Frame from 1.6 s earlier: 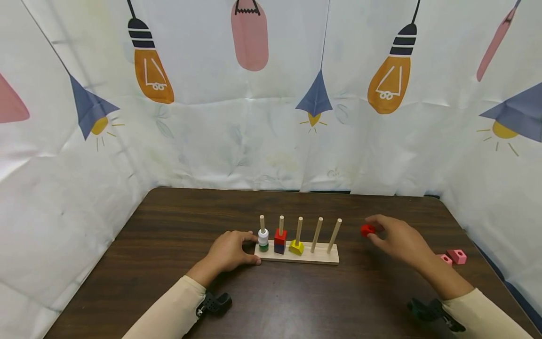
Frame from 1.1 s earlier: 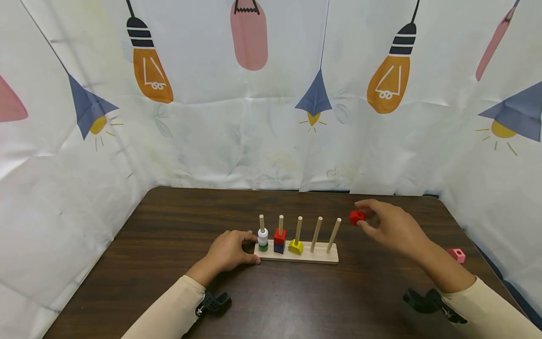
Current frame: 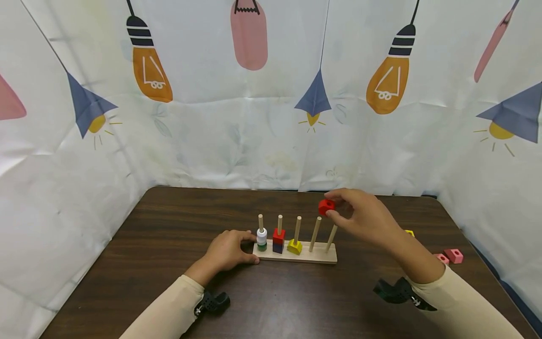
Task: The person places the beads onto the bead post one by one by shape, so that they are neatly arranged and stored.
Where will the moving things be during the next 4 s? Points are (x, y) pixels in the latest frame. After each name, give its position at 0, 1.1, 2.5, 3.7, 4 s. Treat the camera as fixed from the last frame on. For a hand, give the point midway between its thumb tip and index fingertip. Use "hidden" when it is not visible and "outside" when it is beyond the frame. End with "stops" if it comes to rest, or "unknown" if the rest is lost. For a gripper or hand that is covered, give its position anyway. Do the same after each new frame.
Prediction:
red pentagon bead: (326, 206) (301, 211) (297, 233) (296, 241) (296, 241)
right hand: (320, 208) (293, 215) (299, 220) (303, 253) (316, 263)

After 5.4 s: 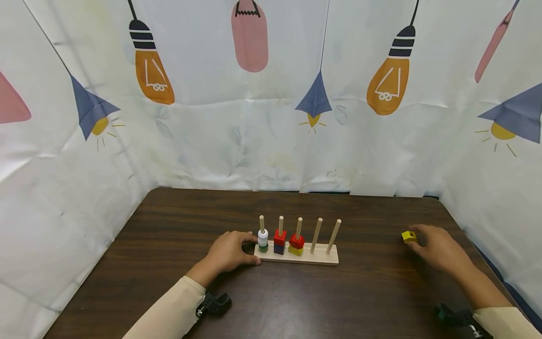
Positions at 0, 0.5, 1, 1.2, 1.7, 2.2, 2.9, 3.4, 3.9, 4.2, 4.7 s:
yellow pentagon bead: (409, 237) (402, 238) (377, 235) (367, 227) (359, 217) (347, 206) (321, 207) (307, 211) (300, 214) (299, 218) (299, 221)
right hand: (404, 240) (399, 240) (373, 239) (364, 231) (357, 219) (345, 206) (317, 210) (303, 214) (296, 219) (294, 222) (293, 223)

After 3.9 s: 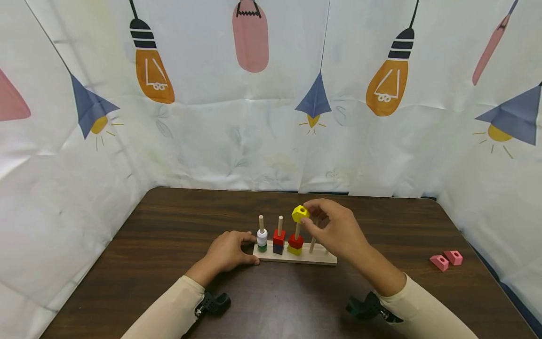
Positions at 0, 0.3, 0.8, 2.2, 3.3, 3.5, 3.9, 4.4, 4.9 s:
yellow pentagon bead: (300, 214) (299, 218) (298, 221) (297, 235) stops
right hand: (296, 218) (294, 222) (293, 222) (300, 240) (387, 253) (408, 253) (429, 257) (431, 261) (425, 261)

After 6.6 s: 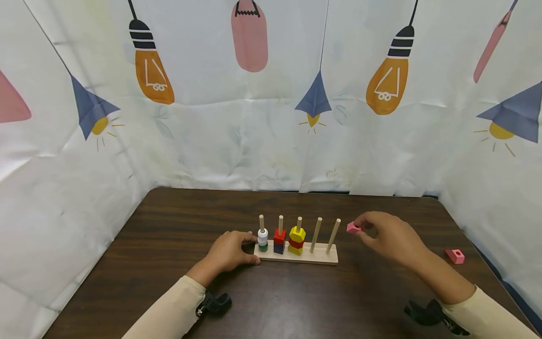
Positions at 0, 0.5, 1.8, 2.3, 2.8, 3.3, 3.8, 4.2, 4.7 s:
pink trapezoid bead: (354, 228) (347, 212) (317, 224) (314, 234) (311, 247) stops
right hand: (351, 234) (345, 217) (313, 226) (313, 227) (308, 248) (309, 250) (344, 245) (386, 242) (434, 245)

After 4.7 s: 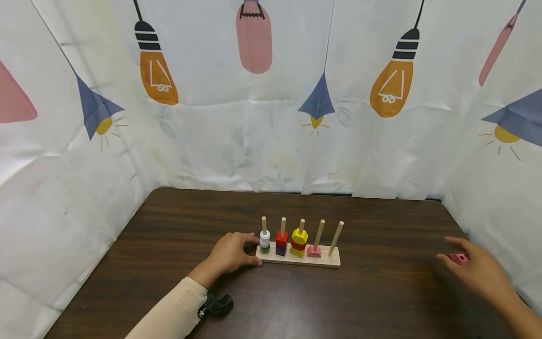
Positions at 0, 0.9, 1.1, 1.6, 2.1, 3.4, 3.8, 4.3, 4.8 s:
pink trapezoid bead: (459, 259) (456, 259) (449, 256) (417, 247) (390, 231) (346, 215) (332, 217) (324, 220) (321, 230)
right hand: (437, 249) (455, 259) (448, 258) (415, 247) (388, 235) (343, 219) (329, 223) (320, 226) (318, 229)

